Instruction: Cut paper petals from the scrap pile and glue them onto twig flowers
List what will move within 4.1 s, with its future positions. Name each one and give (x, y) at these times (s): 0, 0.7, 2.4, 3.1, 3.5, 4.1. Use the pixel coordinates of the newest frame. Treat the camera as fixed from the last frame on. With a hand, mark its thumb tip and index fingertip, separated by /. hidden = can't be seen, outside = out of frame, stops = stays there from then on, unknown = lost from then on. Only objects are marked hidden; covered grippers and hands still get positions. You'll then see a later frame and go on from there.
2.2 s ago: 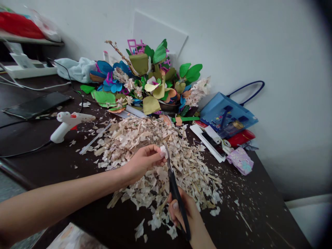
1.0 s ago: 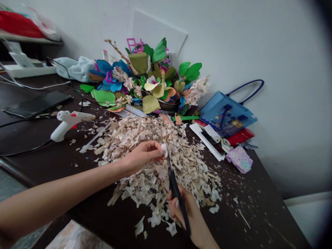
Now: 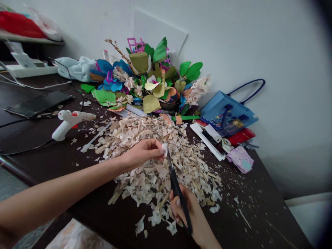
black-handled scissors: (173, 175) (173, 175) (181, 177) (185, 172) (185, 182) (187, 185)
small white paper petal: (164, 148) (165, 149) (165, 154) (166, 156) (167, 160) (167, 162)
left hand: (167, 152)/(162, 152) (167, 152)/(162, 153) (166, 157)/(162, 156) (167, 157)/(164, 159) (169, 161)/(165, 163) (169, 163)/(165, 164)
right hand: (174, 195)/(175, 200) (174, 195)/(175, 201) (182, 196)/(181, 199) (190, 188)/(186, 191) (193, 201)/(187, 201) (189, 201)/(191, 204)

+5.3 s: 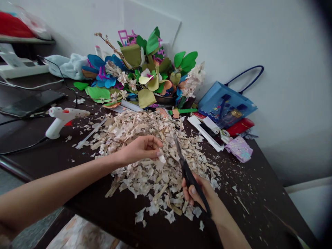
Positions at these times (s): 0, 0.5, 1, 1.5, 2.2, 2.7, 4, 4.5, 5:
black-handled scissors: (186, 168) (184, 168) (194, 166) (182, 169) (172, 174) stops
small white paper petal: (162, 158) (167, 188) (171, 181) (166, 158) (161, 145) (160, 145) (160, 144) (159, 144) (157, 145)
left hand: (163, 154)/(163, 149) (170, 185)/(171, 175) (175, 189)/(168, 187) (169, 161)/(164, 163) (163, 147)/(158, 149) (163, 146)/(158, 149) (163, 146)/(158, 148) (162, 146)/(158, 148) (160, 148)/(157, 149)
right hand: (186, 184)/(184, 187) (169, 191)/(174, 186) (174, 185)/(178, 182) (181, 183)/(175, 192) (172, 193)/(171, 199) (170, 192)/(171, 200) (169, 192)/(173, 199) (171, 193)/(174, 202) (171, 196)/(176, 202)

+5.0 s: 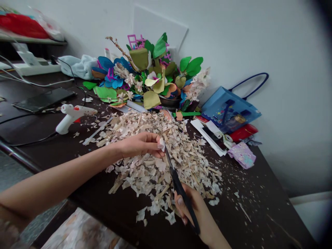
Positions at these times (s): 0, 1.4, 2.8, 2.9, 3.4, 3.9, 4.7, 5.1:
black-handled scissors: (175, 177) (194, 171) (192, 168) (192, 168) (193, 170) (196, 171) (175, 178) (174, 177)
small white paper petal: (162, 145) (172, 181) (171, 188) (171, 188) (170, 187) (172, 183) (163, 146) (163, 144)
left hand: (164, 148)/(161, 149) (175, 184)/(171, 187) (175, 187)/(169, 186) (175, 188)/(170, 185) (175, 189)/(174, 180) (176, 189)/(170, 187) (168, 149)/(162, 151) (167, 146)/(161, 148)
right hand: (174, 196)/(178, 203) (175, 189)/(178, 187) (179, 186)/(177, 187) (178, 188)/(176, 187) (174, 191)/(176, 186) (175, 188)/(178, 184) (172, 192)/(172, 199) (172, 192)/(173, 201)

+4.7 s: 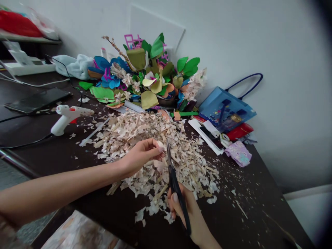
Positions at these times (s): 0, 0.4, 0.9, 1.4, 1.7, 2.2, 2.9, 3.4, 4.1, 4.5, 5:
right hand: (170, 192)/(170, 199) (170, 192)/(171, 200) (169, 191)/(173, 201) (170, 192)/(173, 199) (169, 192)/(172, 199) (169, 191)/(172, 200) (170, 191)/(173, 200) (169, 193)/(174, 200) (170, 193)/(176, 205) (170, 193)/(174, 204) (170, 193)/(175, 202)

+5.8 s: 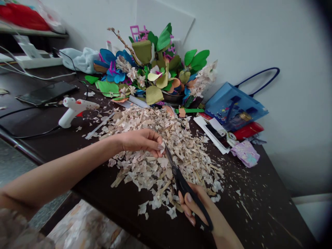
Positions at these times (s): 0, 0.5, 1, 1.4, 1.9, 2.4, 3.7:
black-handled scissors: (179, 177) (180, 178) (182, 183) (199, 164) (199, 154) (202, 154) hidden
small white paper petal: (162, 147) (161, 149) (157, 157) (162, 152) (169, 148) (170, 146) (111, 91)
left hand: (163, 149)/(161, 150) (163, 151)/(160, 151) (160, 160)/(157, 159) (164, 154)/(162, 154) (172, 147)/(169, 151) (173, 144)/(171, 147) unknown
right hand: (186, 194)/(186, 204) (186, 194)/(188, 203) (191, 199)/(192, 205) (198, 176)/(205, 182) (198, 165)/(194, 167) (172, 147)/(174, 157) (108, 93)/(113, 97)

